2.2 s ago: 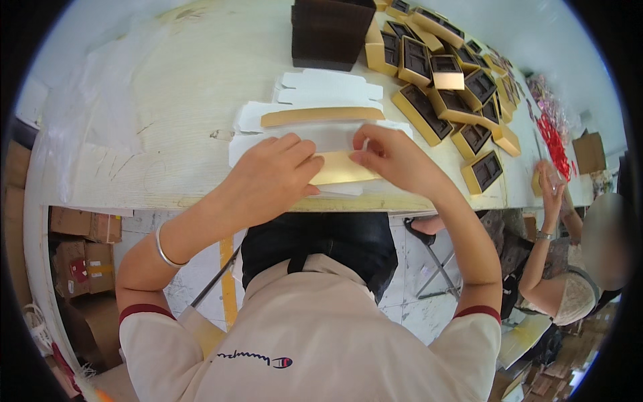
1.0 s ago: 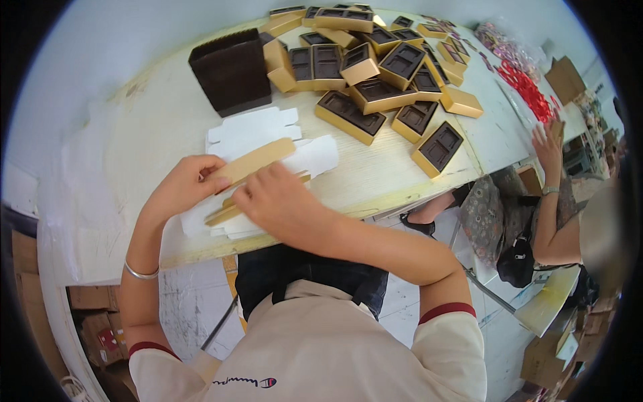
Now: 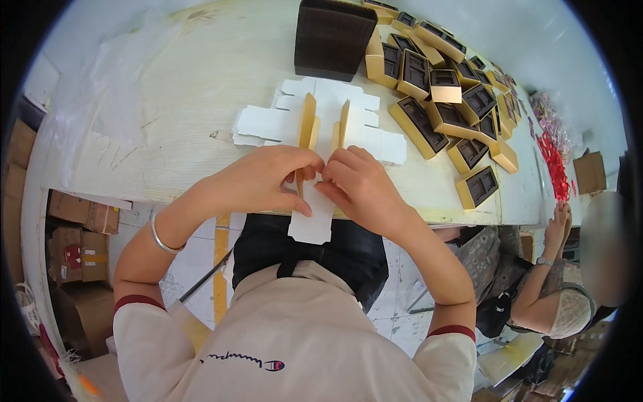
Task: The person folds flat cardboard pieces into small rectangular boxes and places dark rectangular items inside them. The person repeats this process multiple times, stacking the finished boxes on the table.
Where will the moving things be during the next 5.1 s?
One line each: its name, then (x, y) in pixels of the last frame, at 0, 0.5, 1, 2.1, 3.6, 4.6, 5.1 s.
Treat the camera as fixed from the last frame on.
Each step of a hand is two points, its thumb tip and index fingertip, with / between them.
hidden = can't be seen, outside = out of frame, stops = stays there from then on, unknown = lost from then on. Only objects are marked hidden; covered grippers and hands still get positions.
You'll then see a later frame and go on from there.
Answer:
gold and white cardboard box: (321, 156) (321, 154) (325, 139) (333, 149) (317, 153) (326, 145) (328, 154)
left hand: (307, 212)/(312, 181) (328, 191)/(313, 180) (322, 178)/(310, 170) (311, 179)/(307, 173) (316, 196)/(314, 190) (318, 193)/(308, 181) (319, 194)/(326, 148)
right hand: (321, 190)/(330, 182) (339, 222)/(329, 182) (333, 184)/(340, 150) (351, 179)/(342, 158) (352, 224)/(336, 196) (348, 121)/(341, 101) (348, 134)/(349, 126)

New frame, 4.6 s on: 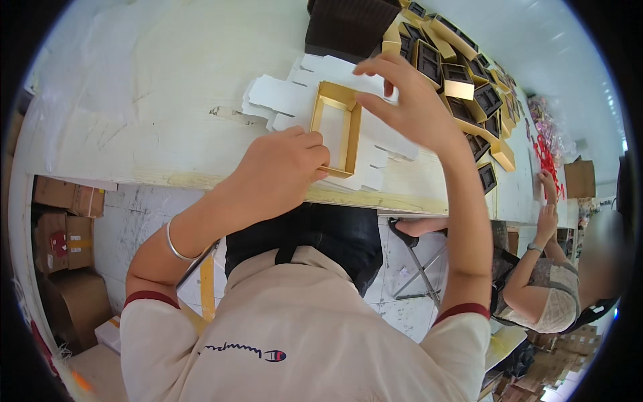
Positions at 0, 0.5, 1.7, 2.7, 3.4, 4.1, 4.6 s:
gold and white cardboard box: (336, 129) (336, 136) (327, 136) (330, 158) (328, 158) (320, 157) (449, 67)
dark plastic insert tray: hidden hidden (390, 121) (332, 142) (330, 139) (323, 140) (449, 55)
left hand: (325, 178)/(315, 165) (327, 179)/(337, 131) (292, 168)/(308, 104) (302, 171)/(327, 108) (321, 177)/(345, 113) (303, 171)/(337, 114) (298, 163)/(302, 95)
right hand: (361, 105)/(354, 84) (355, 118)/(356, 110) (422, 89)/(407, 91) (388, 166)/(370, 139) (380, 158)/(369, 145) (340, 219)/(347, 157) (464, 101)/(474, 74)

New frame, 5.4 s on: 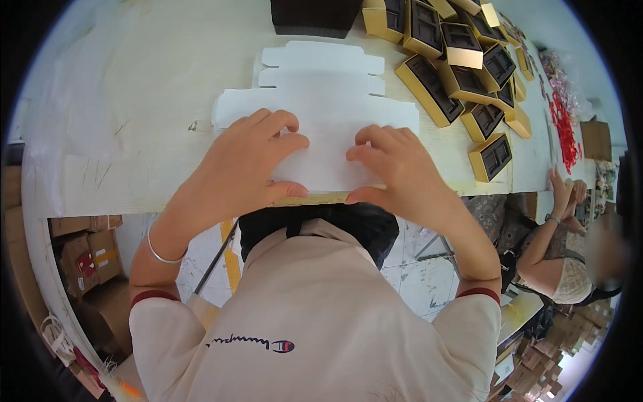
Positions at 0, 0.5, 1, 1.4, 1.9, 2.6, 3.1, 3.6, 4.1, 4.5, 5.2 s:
gold and white cardboard box: (318, 119) (318, 111) (317, 102) (321, 91) (323, 145) (316, 114) (311, 110) (338, 152) (334, 130) (333, 131) (322, 112)
left hand: (298, 195)/(303, 147) (310, 133)/(309, 116) (312, 124)/(304, 122) (337, 153)/(300, 60) (319, 128)/(360, 72) (303, 163)/(313, 143) (282, 78)/(279, 63) (300, 158)/(326, 144) (308, 197)/(330, 160) (304, 199)/(318, 180) (332, 174)/(331, 156)
right hand: (355, 194)/(355, 161) (360, 156)/(356, 139) (354, 130)/(360, 126) (343, 150)/(356, 141) (374, 179)/(374, 167) (359, 151)/(351, 132) (353, 126)/(346, 119) (363, 197)/(352, 182) (362, 185)/(360, 153) (351, 199)/(356, 174) (349, 169)/(347, 156)

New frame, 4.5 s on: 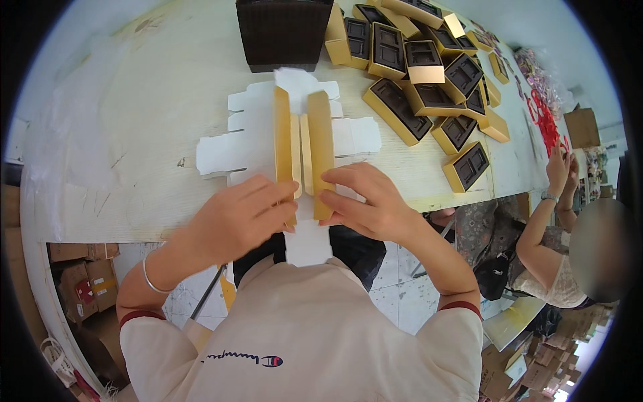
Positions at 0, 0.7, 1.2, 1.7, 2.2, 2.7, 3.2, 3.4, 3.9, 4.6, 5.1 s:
gold and white cardboard box: (304, 161) (293, 145) (295, 149) (290, 137) (294, 140) (316, 142) (306, 154) (308, 153) (300, 142) (291, 138) (293, 141)
left hand: (281, 225)/(291, 208) (306, 201)/(304, 184) (302, 192)/(297, 188) (304, 171)/(296, 175) (298, 191)/(296, 181) (258, 170)/(278, 158) (287, 207)/(297, 175) (295, 210)/(297, 186) (313, 192)/(307, 184) (304, 179)/(298, 159) (297, 194)/(291, 188)
right hand: (324, 223)/(327, 200) (322, 195)/(317, 183) (331, 229)/(328, 214) (317, 178)/(318, 162) (327, 186)/(326, 182) (357, 152)/(357, 136) (364, 175)/(343, 155) (354, 182)/(335, 170) (328, 193)/(323, 178) (304, 180)/(314, 152) (320, 194)/(307, 182)

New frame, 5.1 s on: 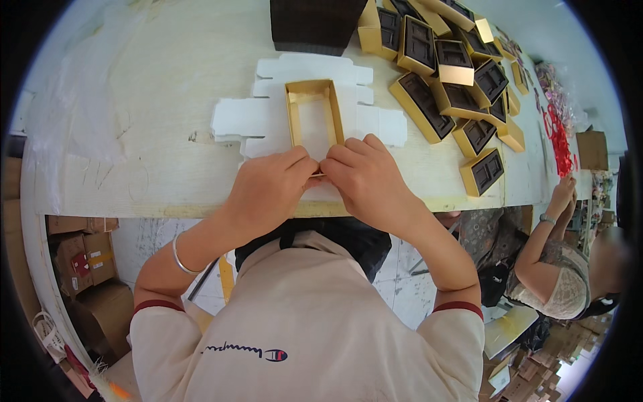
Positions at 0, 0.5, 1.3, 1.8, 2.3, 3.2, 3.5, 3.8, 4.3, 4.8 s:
gold and white cardboard box: (314, 126) (330, 144) (337, 141) (325, 139) (325, 153) (326, 151) (321, 172) (315, 168) (316, 176) (359, 111)
dark plastic insert tray: hidden hidden hidden (332, 1) (385, 107) (355, 153) (327, 151) (322, 149) (322, 155) (371, 90)
left hand: (314, 181)/(309, 174) (323, 200)/(304, 177) (316, 188)/(314, 164) (293, 174)/(286, 115) (278, 179)/(290, 112) (283, 167)/(315, 111) (289, 173)/(317, 113) (315, 186)/(332, 114) (326, 182)/(322, 112) (299, 181)/(285, 101)
right hand: (337, 182)/(326, 169) (333, 104)/(332, 97) (354, 118)/(354, 99) (359, 2)/outside (431, 76)/(414, 79) (388, 195)/(369, 143) (377, 179)/(355, 144) (368, 174)/(347, 141) (329, 206)/(345, 140) (409, 140)/(422, 93)

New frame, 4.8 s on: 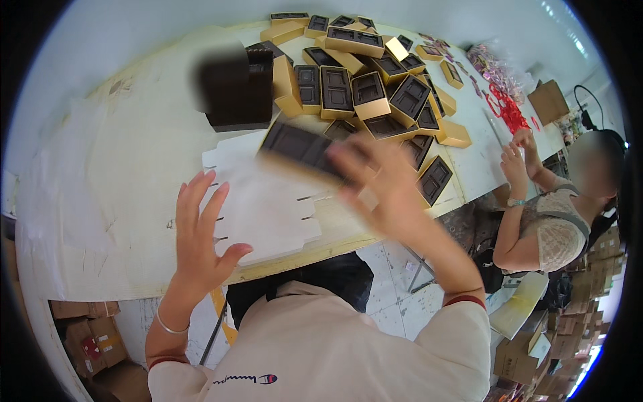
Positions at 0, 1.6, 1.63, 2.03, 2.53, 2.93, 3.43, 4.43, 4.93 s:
gold and white cardboard box: (301, 171) (324, 60) stops
dark plastic insert tray: (306, 149) (321, 54) (321, 54) (321, 54) (321, 54) (321, 54) (321, 54) (321, 54) hidden
gold and white cardboard box blank: (263, 196) (254, 185) (256, 184) (257, 152) (270, 219) (268, 205) (271, 209) (277, 208) (260, 210)
left hand: (260, 246)/(232, 185) (256, 220)/(251, 212) (256, 220)/(251, 212) (251, 210)/(233, 179) (241, 198)/(248, 177) (275, 235)/(273, 195) (277, 247)/(275, 225) (246, 196)/(251, 182) (248, 257)/(255, 235)
right hand: (343, 186)/(340, 144) (294, 214)/(297, 208) (294, 212)/(299, 208) (292, 171)/(308, 180) (323, 266)/(312, 244) (288, 221)/(295, 209) (301, 215)/(297, 204) (299, 248)/(283, 238) (299, 235)/(286, 225)

